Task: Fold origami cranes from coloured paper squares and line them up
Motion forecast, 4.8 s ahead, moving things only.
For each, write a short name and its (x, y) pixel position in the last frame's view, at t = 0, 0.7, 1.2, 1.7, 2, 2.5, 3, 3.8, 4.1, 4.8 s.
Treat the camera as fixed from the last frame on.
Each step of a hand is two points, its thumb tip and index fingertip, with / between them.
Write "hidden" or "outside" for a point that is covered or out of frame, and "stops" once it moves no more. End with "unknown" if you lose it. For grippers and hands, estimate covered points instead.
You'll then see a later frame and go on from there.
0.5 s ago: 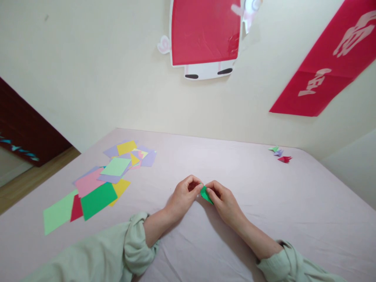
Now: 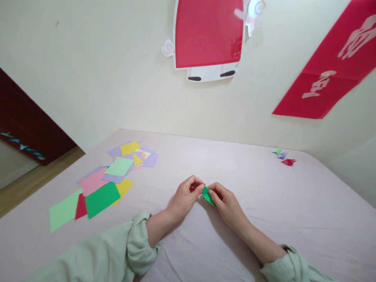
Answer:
green folded origami paper: (207, 195) (207, 194) (207, 196) (205, 195) (208, 191) (206, 192) (207, 187) (207, 193) stops
left hand: (203, 187)/(203, 188) (204, 187)/(204, 187) (204, 187)/(203, 190) (203, 183)/(201, 192) (207, 189)/(205, 185) (207, 191)/(205, 188) (204, 190)/(202, 193) (205, 195)/(208, 197) (207, 192)/(208, 195) (211, 193)/(204, 199)

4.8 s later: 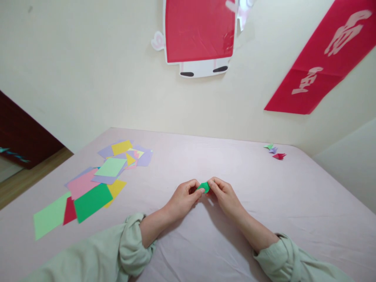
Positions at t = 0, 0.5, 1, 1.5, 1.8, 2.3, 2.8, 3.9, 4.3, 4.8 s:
left hand: (206, 189)/(199, 196) (203, 185)/(199, 192) (207, 192)/(199, 197) (206, 191)/(198, 196) (202, 189)/(197, 193) (200, 197)/(202, 194) (198, 184)/(198, 184) (203, 189)/(203, 190) (200, 191)/(202, 189) (200, 191)/(204, 187)
right hand: (207, 181)/(208, 192) (204, 184)/(208, 194) (208, 179)/(211, 193) (207, 180)/(209, 192) (211, 177)/(211, 188) (203, 184)/(204, 188) (205, 181)/(204, 190) (205, 182)/(203, 191) (205, 183)/(203, 189) (205, 185)/(201, 185)

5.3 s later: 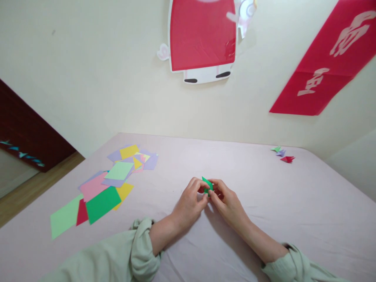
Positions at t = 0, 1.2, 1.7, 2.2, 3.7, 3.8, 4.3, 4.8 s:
left hand: (206, 195)/(210, 192) (206, 197)/(214, 189) (203, 191)/(208, 185) (203, 191)/(207, 184) (200, 185)/(204, 180) stops
right hand: (210, 191)/(206, 185) (211, 190)/(205, 187) (213, 190)/(206, 180) (211, 190)/(210, 186) (210, 194)/(207, 192) (210, 196)/(206, 192) (209, 197)/(205, 194) (210, 197)/(206, 196)

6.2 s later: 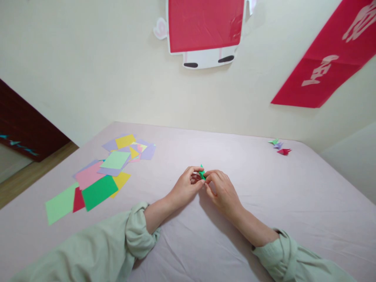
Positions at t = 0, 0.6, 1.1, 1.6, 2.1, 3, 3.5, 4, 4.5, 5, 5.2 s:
green folded origami paper: (202, 174) (204, 175) (200, 179) (203, 178) (204, 181) (204, 184) (201, 180) (201, 181) (202, 184) stops
left hand: (203, 182)/(204, 172) (203, 186)/(206, 172) (202, 181)/(204, 174) (202, 181)/(201, 176) (200, 184)/(201, 183) (201, 178)/(203, 180) (201, 177)/(202, 180) (200, 177)/(201, 179) (203, 180)/(205, 181) (204, 178)/(203, 182) (203, 174)/(202, 182)
right hand: (208, 184)/(206, 186) (208, 184)/(206, 185) (207, 186)/(204, 185) (208, 184)/(205, 177) (207, 182)/(207, 183) (207, 184)/(209, 186) (208, 177)/(205, 183) (206, 180)/(203, 182) (205, 181)/(207, 183) stops

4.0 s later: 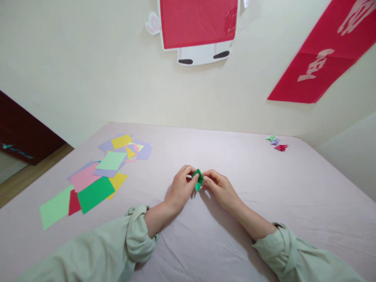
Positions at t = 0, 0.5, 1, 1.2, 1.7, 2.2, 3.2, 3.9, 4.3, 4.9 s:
green folded origami paper: (199, 179) (200, 182) (200, 185) (200, 184) (202, 179) (207, 180) (204, 182) (206, 182) stops
right hand: (203, 178)/(201, 180) (202, 180)/(205, 182) (202, 180)/(205, 183) (201, 181)/(205, 183) (205, 176)/(208, 179) (204, 177)/(208, 181) (204, 176)/(206, 182) (204, 176)/(208, 184) stops

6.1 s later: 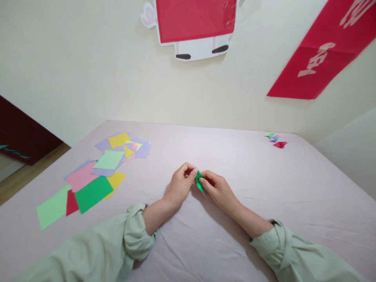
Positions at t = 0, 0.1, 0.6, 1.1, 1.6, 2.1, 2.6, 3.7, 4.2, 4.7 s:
green folded origami paper: (199, 182) (199, 182) (203, 170) (197, 159) (197, 161) (198, 162) (198, 164) (196, 166) (196, 164) (194, 162)
left hand: (199, 170)/(197, 174) (198, 170)/(197, 174) (201, 169)/(199, 169) (195, 157)/(192, 158) (195, 162)/(193, 161) (196, 164)/(193, 161) (198, 161)/(195, 159) (194, 160)/(191, 159) (194, 159)/(193, 160) (196, 159)/(192, 163)
right hand: (200, 179)/(196, 183) (200, 179)/(196, 182) (203, 168)/(202, 172) (196, 156)/(195, 160) (196, 159)/(198, 162) (196, 159)/(198, 162) (197, 160)/(199, 164) (194, 161)/(198, 165) (194, 162)/(196, 162) (194, 162)/(197, 169)

